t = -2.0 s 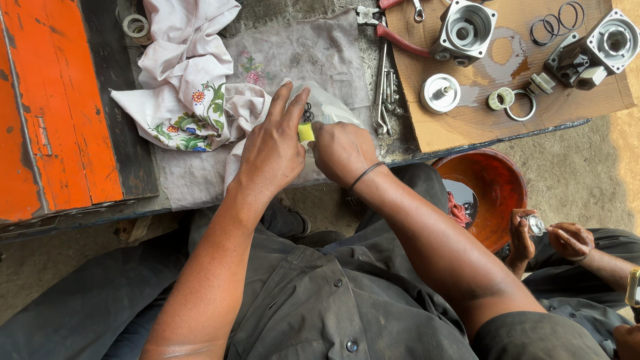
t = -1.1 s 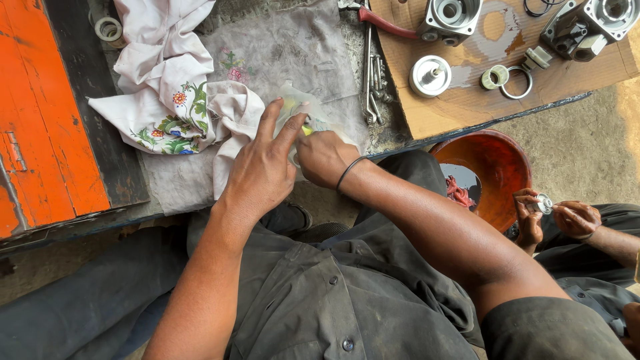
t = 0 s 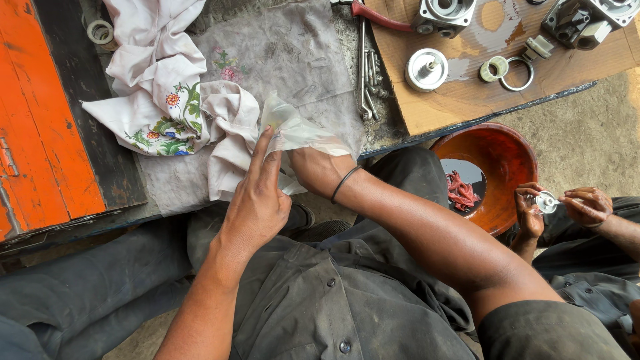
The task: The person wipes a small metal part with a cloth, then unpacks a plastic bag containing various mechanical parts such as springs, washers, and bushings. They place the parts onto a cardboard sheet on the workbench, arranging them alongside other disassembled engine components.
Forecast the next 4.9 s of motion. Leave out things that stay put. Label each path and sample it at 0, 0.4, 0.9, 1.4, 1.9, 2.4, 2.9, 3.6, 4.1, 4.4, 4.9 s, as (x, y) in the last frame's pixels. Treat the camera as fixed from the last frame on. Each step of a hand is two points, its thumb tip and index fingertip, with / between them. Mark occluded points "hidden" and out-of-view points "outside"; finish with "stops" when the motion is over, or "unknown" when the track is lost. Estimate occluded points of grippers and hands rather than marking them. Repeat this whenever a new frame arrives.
clear plastic bag: (300, 135) (299, 129) (305, 126) (302, 125) (314, 112) (314, 114) (319, 110) (323, 137) (323, 144) stops
dark round rubber seal: hidden hidden hidden hidden hidden hidden (301, 141) (407, 33) outside outside outside
left hand: (277, 191)/(277, 139) (270, 183)/(278, 126) (273, 181)/(281, 125) (275, 172)/(281, 118) (276, 161)/(275, 103) (286, 155)/(287, 105) (292, 151)/(296, 124) (286, 157)/(293, 118) (284, 163)/(288, 125) (288, 167)/(291, 129) (291, 165)/(293, 127)
right hand: (297, 161)/(295, 154) (275, 157)/(273, 150) (287, 165)/(285, 157) (283, 170)/(279, 157) (302, 150)/(300, 133) (308, 151)/(306, 135) (307, 149)/(324, 134) (414, 41)/(412, 55) outside outside outside

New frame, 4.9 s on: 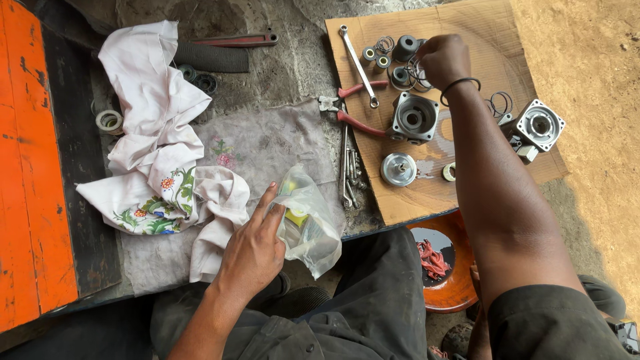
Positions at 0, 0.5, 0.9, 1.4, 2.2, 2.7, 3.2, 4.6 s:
clear plastic bag: (306, 220) (299, 195) (296, 189) (302, 187) (302, 210) (301, 190) (306, 181) (304, 177)
left hand: (273, 239)/(278, 203) (270, 234)/(276, 203) (266, 228)/(272, 200) (272, 220)/(276, 197) (290, 229)/(292, 198) (281, 220)/(285, 193) (281, 211)/(285, 180) (273, 209)/(279, 173)
right hand: (427, 51)/(417, 47) (300, 232)/(291, 217) (290, 214)/(285, 197) (290, 217)/(289, 210) (334, 217)/(331, 220) (303, 222)/(298, 213) (313, 203)/(307, 186) (295, 200)/(294, 188)

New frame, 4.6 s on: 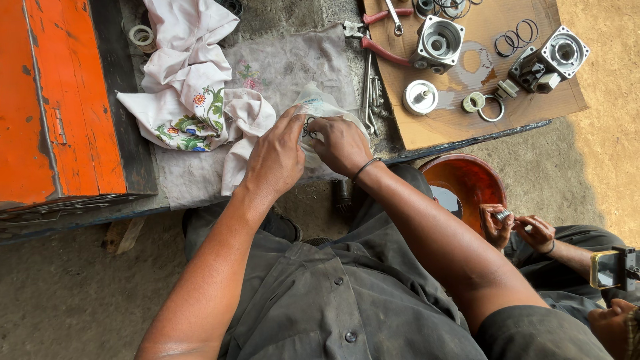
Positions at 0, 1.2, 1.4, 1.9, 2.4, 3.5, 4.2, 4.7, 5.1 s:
clear plastic bag: (324, 116) (327, 137) (326, 137) (320, 122) (321, 119) (327, 137) (322, 138) (318, 125) (323, 119)
white plastic ring: (328, 127) (328, 127) (328, 127) (328, 127) hidden (493, 4) (472, 22) stops
bunch of yellow bushings and small black O-rings: (311, 146) (311, 146) (311, 146) (311, 146) (311, 146) (311, 146) (311, 146) (296, 136) hidden
left hand: (294, 144)/(300, 109) (304, 156)/(299, 116) (302, 157)/(296, 117) (300, 154)/(303, 106) (295, 153)/(303, 107) (297, 155)/(302, 109) (292, 161)/(298, 112) (282, 162)/(295, 113) (289, 152)/(304, 104)
right hand: (313, 141)/(313, 130) (452, 8)/(447, 3) (446, 10)/(436, 6) (340, 154)/(319, 142) (324, 141)/(316, 133) (480, 3)/outside (374, 134)/(365, 133) (308, 144)/(302, 134) (304, 148)/(303, 140)

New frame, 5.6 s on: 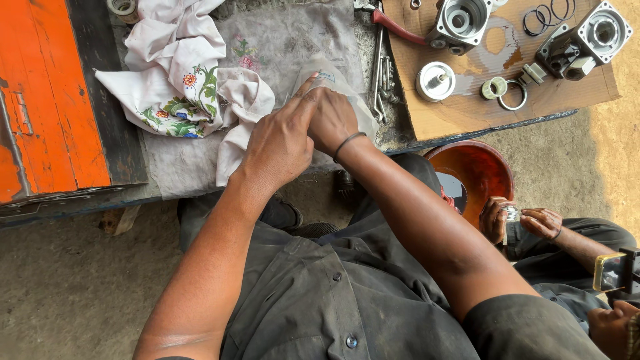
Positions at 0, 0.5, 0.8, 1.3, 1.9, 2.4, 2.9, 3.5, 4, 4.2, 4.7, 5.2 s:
clear plastic bag: (330, 90) (328, 89) (327, 90) (315, 91) (324, 85) (350, 77) (329, 67) (319, 91) (252, 64) (226, 79) (271, 122) (300, 133)
bunch of yellow bushings and small black O-rings: hidden hidden (300, 118) (297, 125) (306, 92) (339, 73) (329, 74) (315, 88) (342, 94) (360, 93) (403, 75) outside
left hand: (297, 134)/(315, 83) (288, 129)/(307, 75) (287, 125)/(302, 71) (285, 130)/(302, 94) (389, 73)/(399, 68) (426, 91)/(426, 90) (406, 75)/(407, 73) (263, 74)/(265, 78) (189, 73)/(204, 60) (187, 87)/(206, 70) (222, 81)/(229, 95) (257, 92)/(253, 103)
right hand: (303, 115)/(311, 111) (289, 115)/(296, 90) (302, 118)/(298, 100) (288, 137)/(294, 115) (312, 107)/(310, 91) (338, 85)/(326, 75) (337, 59)/(321, 49) (329, 62)/(304, 56) (358, 61)/(322, 63) (375, 62)/(341, 59) (414, 50)/(395, 47) outside

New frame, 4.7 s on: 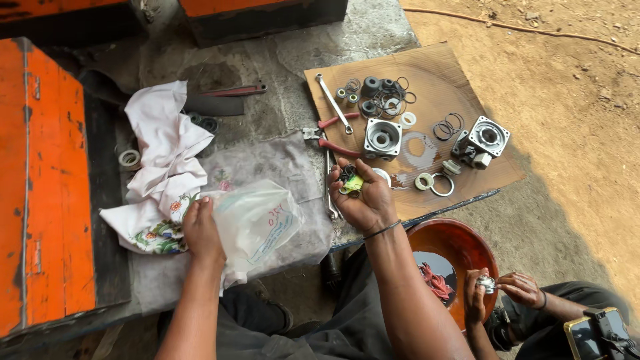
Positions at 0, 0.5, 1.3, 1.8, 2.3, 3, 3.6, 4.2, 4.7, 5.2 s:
clear plastic bag: (252, 226) (277, 233) (280, 244) (279, 245) (275, 245) (273, 261) (263, 263) (265, 255) (275, 246) (272, 214)
bunch of yellow bushings and small black O-rings: (350, 181) (438, 103) (424, 103) (415, 103) stops
left hand: (209, 198)/(215, 208) (238, 204)/(235, 213) (240, 214)/(237, 224) (238, 214)/(235, 222) (235, 214)/(232, 223) (232, 231)/(227, 242) (223, 238)/(218, 250) (229, 227)/(223, 235) (238, 214)/(234, 223) (228, 194)/(229, 201)
right hand: (359, 161)/(342, 161) (446, 85)/(434, 91) (417, 98)/(420, 99) (423, 94)/(424, 96) (462, 86)/(456, 86) (493, 84)/(489, 91) (444, 107)/(443, 116) (427, 104)/(424, 106) (427, 140)/(425, 141) (343, 237)/(345, 223)

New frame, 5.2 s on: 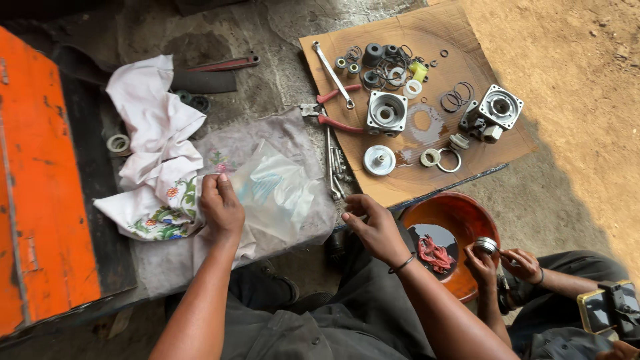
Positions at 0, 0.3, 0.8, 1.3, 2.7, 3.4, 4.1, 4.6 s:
clear plastic bag: (272, 194) (283, 175) (292, 193) (290, 207) (257, 194) (250, 190) (246, 187) (253, 189)
left hand: (224, 175)/(226, 182) (240, 174)/(237, 169) (254, 211)/(255, 203) (249, 207)/(254, 205) (235, 209)/(214, 194) (301, 230)/(293, 216) (285, 218)/(277, 197) (271, 208)/(261, 185)
right hand: (345, 215)/(347, 201) (330, 195)/(318, 184) (329, 183)/(319, 182) (319, 216)/(298, 212) (418, 102)/(417, 103) (421, 104)/(422, 104) (418, 100)/(417, 100) (413, 103)/(416, 101)

